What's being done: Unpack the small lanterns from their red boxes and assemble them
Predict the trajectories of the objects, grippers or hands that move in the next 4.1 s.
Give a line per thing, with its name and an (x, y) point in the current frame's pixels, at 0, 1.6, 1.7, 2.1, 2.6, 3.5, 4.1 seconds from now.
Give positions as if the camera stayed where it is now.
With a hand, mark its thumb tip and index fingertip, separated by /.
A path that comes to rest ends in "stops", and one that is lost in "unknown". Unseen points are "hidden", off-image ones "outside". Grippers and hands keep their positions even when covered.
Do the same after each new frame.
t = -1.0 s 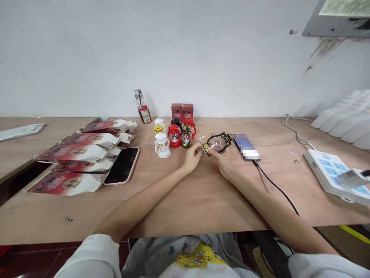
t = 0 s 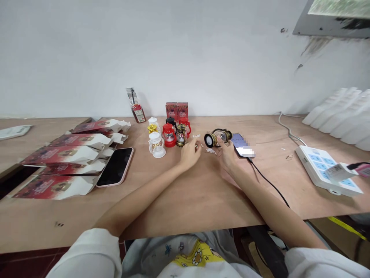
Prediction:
black and bronze lantern: hidden hidden (220, 140) (217, 141) (211, 143) stops
left hand: (200, 146)/(202, 144) (193, 147)/(193, 149) (193, 146)/(194, 148) (198, 146)/(197, 149) (205, 147)/(202, 148) (205, 148)/(206, 147) (201, 147)/(204, 147)

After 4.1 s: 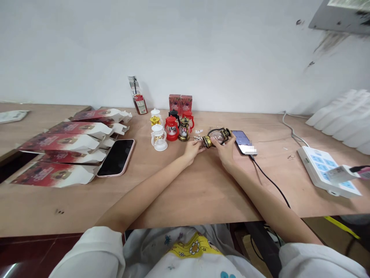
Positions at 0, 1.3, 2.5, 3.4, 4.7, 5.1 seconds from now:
black and bronze lantern: (216, 137) (223, 135) (228, 133) (231, 133) hidden (178, 138)
left hand: (203, 142)/(206, 142) (199, 141)/(199, 141) (216, 150)/(212, 146) (207, 142)/(202, 137) (203, 174)/(205, 170) (197, 171)/(202, 164)
right hand: (213, 139)/(228, 130) (224, 133)/(230, 132) (227, 132)/(233, 133) (230, 131)/(236, 133) unknown

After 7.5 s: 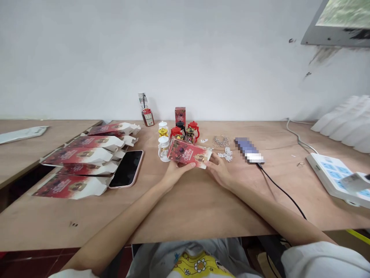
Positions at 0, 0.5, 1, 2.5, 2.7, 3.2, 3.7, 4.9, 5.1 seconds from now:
red lantern box: (190, 154) (200, 153) (202, 160) (209, 156) (208, 157) (205, 162) (230, 144) (221, 148) (216, 157)
shiny gold lantern: hidden hidden hidden (197, 157) (195, 157) (191, 163) (198, 144) (199, 149) (199, 149)
left hand: (195, 163)/(189, 152) (185, 155)/(185, 152) (192, 164)/(190, 158) (189, 163)/(190, 163) (191, 165)/(191, 157) (191, 168)/(189, 163) (189, 151)/(187, 139) (201, 166)/(201, 154) (201, 171)/(198, 155)
right hand: (204, 162)/(204, 153) (213, 156)/(211, 151) (214, 153)/(212, 150) (220, 149)/(213, 152) (218, 151)/(212, 153) (215, 154)/(211, 152) (236, 140)/(228, 139) (217, 157)/(215, 152) (207, 168)/(204, 159)

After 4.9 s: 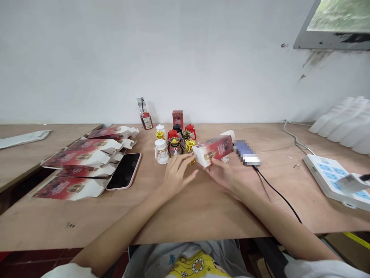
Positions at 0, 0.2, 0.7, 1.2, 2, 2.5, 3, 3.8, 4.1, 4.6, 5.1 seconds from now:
red lantern box: (214, 150) (209, 158) (207, 154) (215, 147) (203, 158) (102, 185) (41, 188) (57, 176) stops
shiny gold lantern: (191, 150) (191, 150) (191, 150) (191, 150) (191, 150) (191, 150) (191, 150) (191, 150) (191, 150) (191, 150) (193, 158)
left hand: (196, 167)/(195, 155) (195, 172)/(192, 157) (194, 173)/(186, 169) (197, 180)/(198, 173) (191, 177)/(197, 173) (104, 215)/(114, 200) (46, 205)/(53, 182) (117, 205)/(120, 188) (181, 180)/(181, 166) (189, 172)/(187, 163) (187, 167)/(186, 170)
right hand: (211, 158)/(209, 154) (202, 169)/(199, 160) (200, 171)/(201, 158) (214, 158)/(209, 152) (207, 167)/(203, 163) (194, 180)/(189, 185) (193, 180)/(189, 185) (200, 165)/(203, 164) (196, 169)/(194, 158) (199, 170)/(195, 159) (197, 168)/(200, 170)

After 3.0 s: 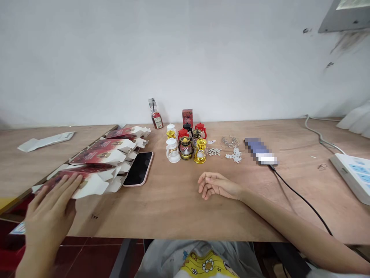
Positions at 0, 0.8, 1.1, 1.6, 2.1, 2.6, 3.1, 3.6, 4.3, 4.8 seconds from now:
red lantern box: (72, 183) (84, 172) stops
shiny gold lantern: (200, 151) (200, 151) (200, 151) (200, 151) (206, 158) (197, 158) (198, 159) (194, 161) (194, 164) (201, 170)
left hand: (76, 197)/(81, 177) (134, 200)/(137, 185) (192, 179)/(193, 165) (200, 170)/(198, 162) (199, 166)/(197, 168) (191, 160)/(191, 160) (191, 160)/(192, 160) (188, 158)/(189, 159) (187, 156)/(186, 158) (193, 161)/(193, 164)
right hand: (205, 179)/(201, 184) (212, 164)/(215, 163) (208, 168)/(206, 156) (210, 169)/(206, 158) (208, 167)/(211, 169) (214, 164)/(216, 168) (216, 160)/(217, 159) (206, 174)/(206, 167) (218, 157)/(219, 158) (208, 170)/(207, 156)

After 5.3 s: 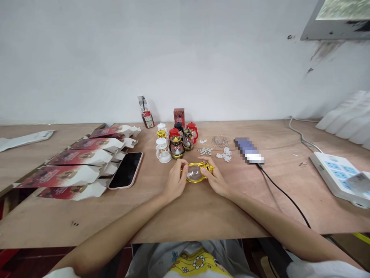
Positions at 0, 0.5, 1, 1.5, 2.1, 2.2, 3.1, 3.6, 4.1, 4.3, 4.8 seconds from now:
shiny gold lantern: (197, 172) (198, 173) (198, 173) (198, 172) (201, 174) (201, 174) (202, 173) (202, 174) (188, 161) (190, 163) (190, 164)
left hand: (187, 166)/(189, 167) (202, 184)/(196, 168) (202, 183)/(196, 168) (203, 182)/(196, 169) (205, 183)/(196, 171) (205, 183)/(196, 171) (207, 184)/(199, 171) (207, 183)/(198, 169) (192, 167)/(184, 158) (195, 170)/(186, 160) (195, 170)/(187, 160)
right hand: (201, 168)/(198, 160) (202, 168)/(200, 163) (203, 167)/(204, 166) (202, 168)/(202, 163) (206, 167)/(201, 162) (205, 167)/(201, 162) (214, 166)/(206, 156) (212, 164)/(203, 157) (218, 154)/(212, 148) (227, 145)/(225, 143) (227, 128)/(223, 132)

